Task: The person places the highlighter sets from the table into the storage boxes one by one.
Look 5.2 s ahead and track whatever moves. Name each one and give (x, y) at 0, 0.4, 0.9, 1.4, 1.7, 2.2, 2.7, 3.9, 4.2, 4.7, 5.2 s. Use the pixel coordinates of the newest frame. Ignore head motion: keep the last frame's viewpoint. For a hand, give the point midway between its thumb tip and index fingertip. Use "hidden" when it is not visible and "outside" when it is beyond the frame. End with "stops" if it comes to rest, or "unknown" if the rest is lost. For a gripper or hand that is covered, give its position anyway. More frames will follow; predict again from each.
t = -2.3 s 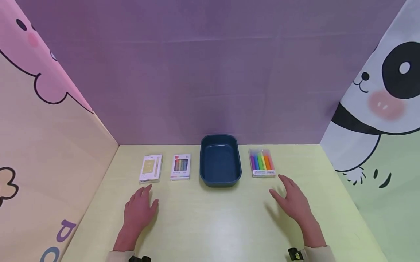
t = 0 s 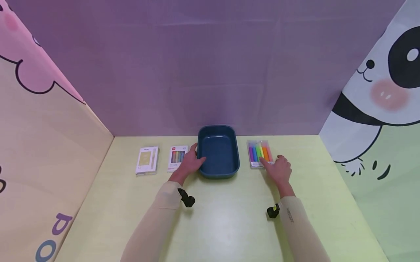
clear pack of neon highlighters: (260, 154) (259, 154) (257, 154) (255, 153) (255, 153) (251, 155) (251, 158) (259, 146) (254, 142) (241, 139) (228, 140)
right hand: (262, 157) (258, 158) (256, 157) (251, 159) (250, 160) (252, 155) (251, 162) (264, 150) (259, 146) (246, 142) (233, 143)

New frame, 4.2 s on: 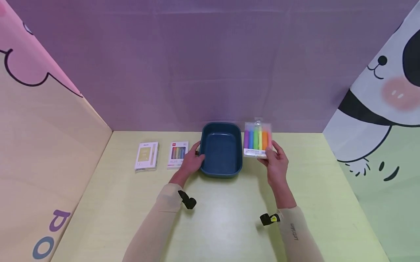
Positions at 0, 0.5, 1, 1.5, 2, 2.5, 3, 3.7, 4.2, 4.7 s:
clear pack of neon highlighters: (257, 140) (244, 137) (230, 138) (228, 140) (223, 147) (217, 149) stops
right hand: (262, 144) (249, 140) (236, 141) (233, 143) (225, 148) (221, 152) (223, 148) (239, 140) (235, 144) (235, 145)

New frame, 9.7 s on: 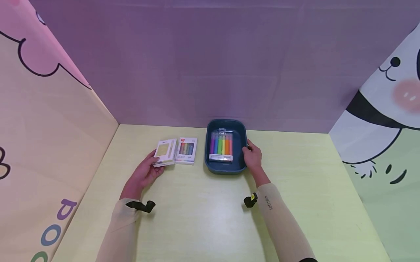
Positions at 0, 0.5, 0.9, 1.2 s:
white box with yellow panel: (165, 151) (172, 146) (185, 144) (193, 142)
left hand: (155, 152) (160, 147) (173, 146) (181, 143)

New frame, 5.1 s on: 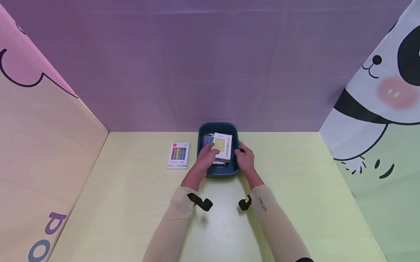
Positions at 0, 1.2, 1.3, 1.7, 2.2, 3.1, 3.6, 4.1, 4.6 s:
left hand: (210, 146) (178, 151) (174, 154) (165, 160) (173, 162) (173, 158) (171, 159) (172, 160) (171, 156)

